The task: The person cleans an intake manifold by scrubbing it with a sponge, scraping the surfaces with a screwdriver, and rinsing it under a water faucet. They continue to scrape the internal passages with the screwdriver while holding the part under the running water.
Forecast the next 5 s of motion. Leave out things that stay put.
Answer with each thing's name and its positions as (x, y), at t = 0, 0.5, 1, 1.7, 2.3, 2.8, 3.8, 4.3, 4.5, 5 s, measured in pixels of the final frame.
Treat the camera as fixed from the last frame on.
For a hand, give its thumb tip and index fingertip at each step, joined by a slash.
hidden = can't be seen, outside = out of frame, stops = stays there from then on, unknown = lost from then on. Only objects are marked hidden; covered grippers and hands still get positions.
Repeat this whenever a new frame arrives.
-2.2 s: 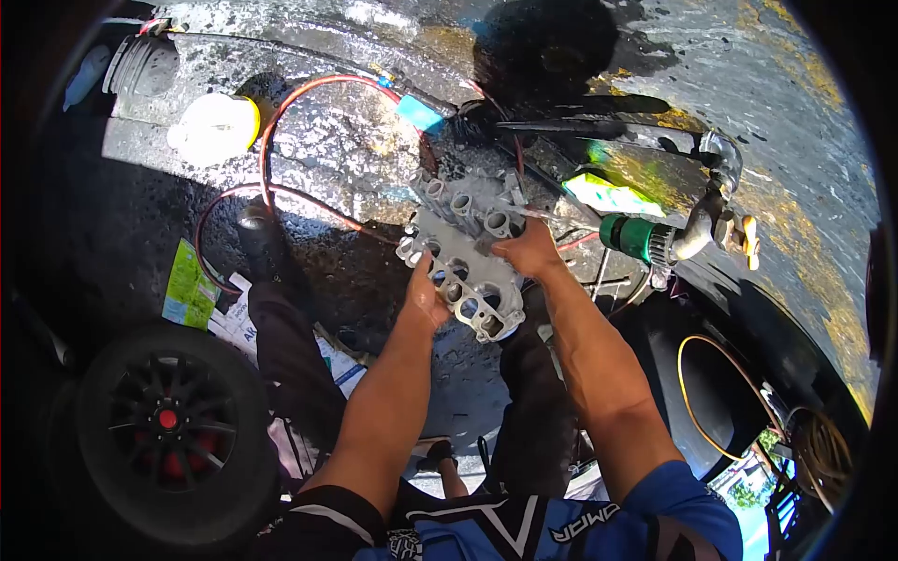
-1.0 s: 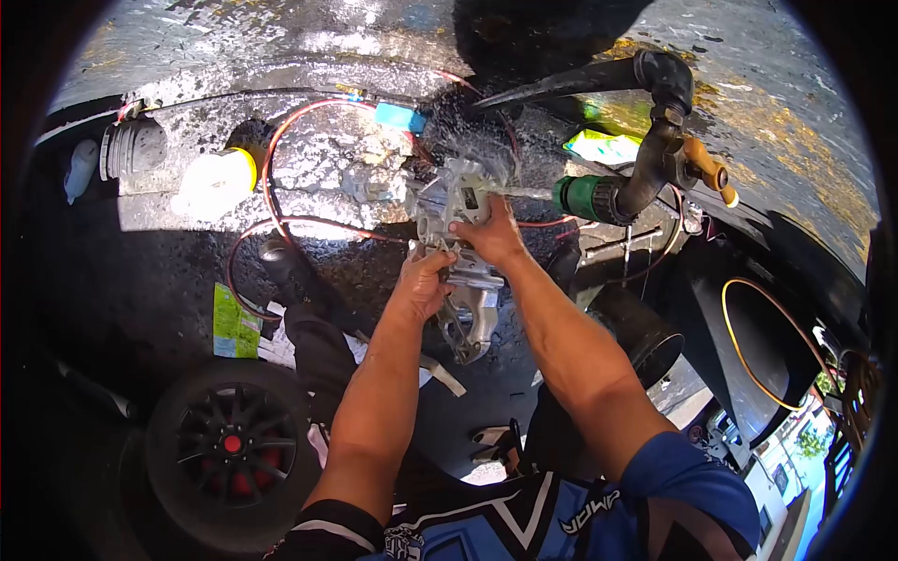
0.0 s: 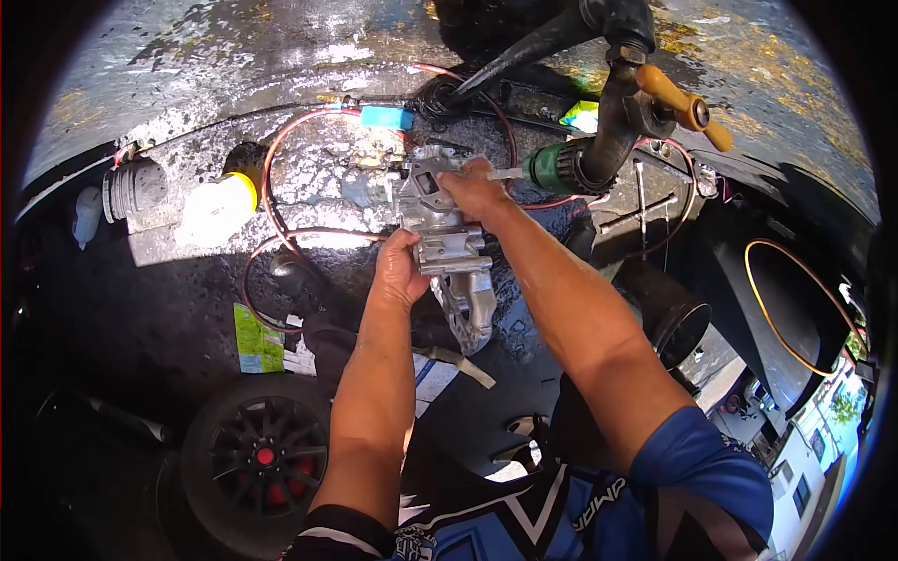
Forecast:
aluminum intake manifold: (449, 250) (485, 257) (495, 265) (528, 191) (519, 158) (515, 157) (454, 195) (506, 162) (467, 190) (471, 148)
left hand: (419, 234)/(432, 221) (474, 172)/(450, 158) (478, 184)/(464, 174) (482, 196)/(475, 163) (507, 189)/(486, 149) (517, 192)/(474, 153) (536, 189)/(492, 141) (528, 203)/(489, 155) (502, 199)/(466, 163) (488, 188)/(448, 157)
right hand: (436, 177)/(449, 185) (474, 184)/(480, 187) (490, 209)/(506, 193) (603, 178)/(610, 172) (580, 206)/(582, 212) (589, 214)/(584, 215) (513, 198)/(514, 193) (525, 198)/(518, 189) (506, 197)/(500, 189) (505, 187)/(507, 184)

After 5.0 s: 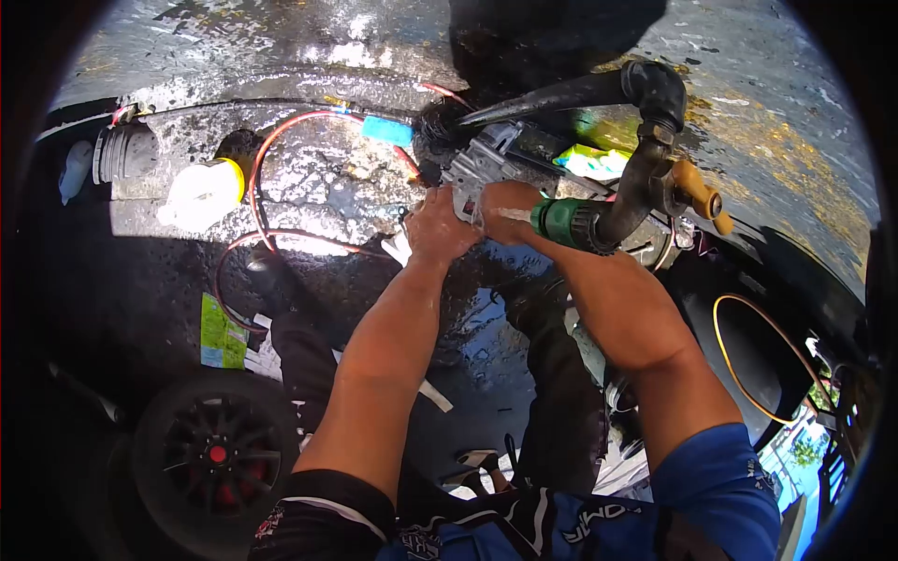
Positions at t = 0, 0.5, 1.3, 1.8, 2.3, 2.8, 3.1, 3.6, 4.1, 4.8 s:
aluminum intake manifold: (470, 180) (453, 182) (456, 193) (468, 199) (454, 186) (447, 183) (453, 183) (468, 190) stops
thin red-handled tool: hidden (463, 214) (460, 226) (477, 233) (476, 211) (445, 210) (448, 214) (466, 219) (469, 229) (467, 226)
left hand: (481, 221)/(446, 184) (467, 230)/(428, 188) (472, 241)/(438, 197) (476, 242)/(445, 197) (450, 234)/(417, 197) (447, 231)/(413, 190) (455, 237)/(420, 196) (470, 241)/(441, 196) stops
right hand: (498, 224)/(500, 221) (485, 211)/(482, 215) (481, 230)/(485, 223) (493, 238)/(492, 230) (515, 228)/(510, 223) (479, 216)/(485, 214) (492, 220)/(492, 213) (488, 226)/(492, 222) (482, 227)/(478, 223) (471, 223)/(471, 222)

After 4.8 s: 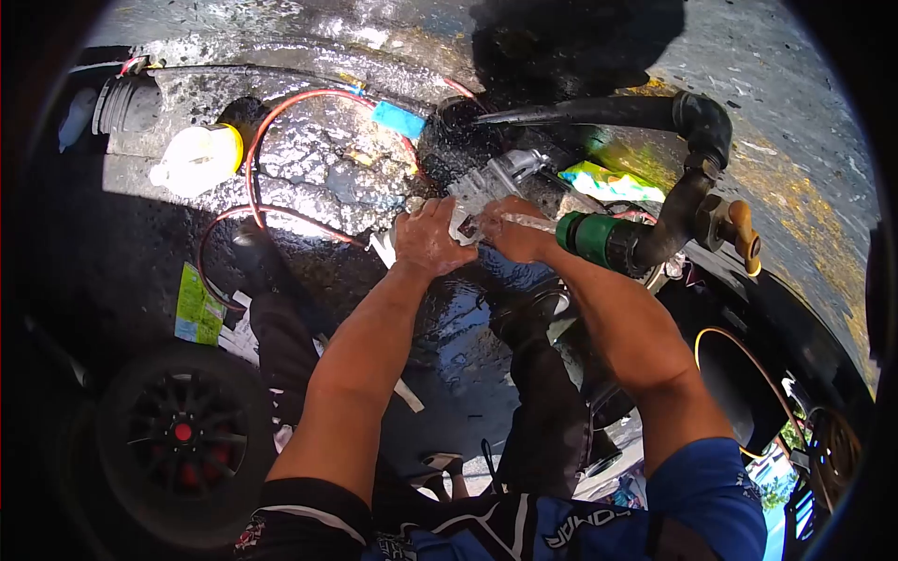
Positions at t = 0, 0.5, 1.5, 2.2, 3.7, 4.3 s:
thin red-handled tool: (474, 229) (478, 222) (484, 211) (485, 216) (472, 226) hidden
left hand: (470, 249)/(448, 196) (473, 232)/(444, 183) (479, 234)/(454, 181) (473, 235)/(448, 188) (464, 250)/(436, 204) (489, 254)/(466, 212)
right hand: (477, 226)/(476, 225) (475, 211)/(479, 215) (490, 222)/(488, 219) (495, 211)/(490, 211) (489, 244)/(493, 242) (488, 262)/(499, 248)

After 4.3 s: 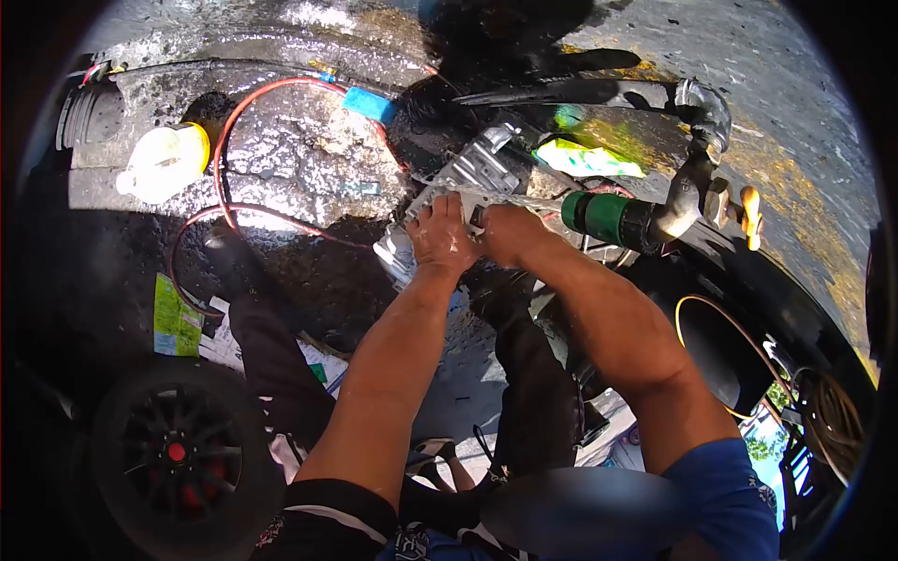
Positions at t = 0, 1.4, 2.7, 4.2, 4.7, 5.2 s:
aluminum intake manifold: (463, 182) (441, 174) (452, 181) (439, 218) (433, 230) (471, 229)
thin red-handled tool: hidden (482, 202) (450, 212) hidden (488, 161) (544, 164)
left hand: (475, 236)/(449, 195) (431, 222)/(400, 183) (439, 229)/(420, 185) (395, 258)/(392, 207) (374, 256)/(371, 204) (415, 250)/(423, 201)
right hand: (476, 244)/(485, 229) (510, 218)/(504, 208) (466, 208)/(458, 211) (510, 202)/(499, 172) (503, 222)/(497, 200) (547, 239)/(549, 212)

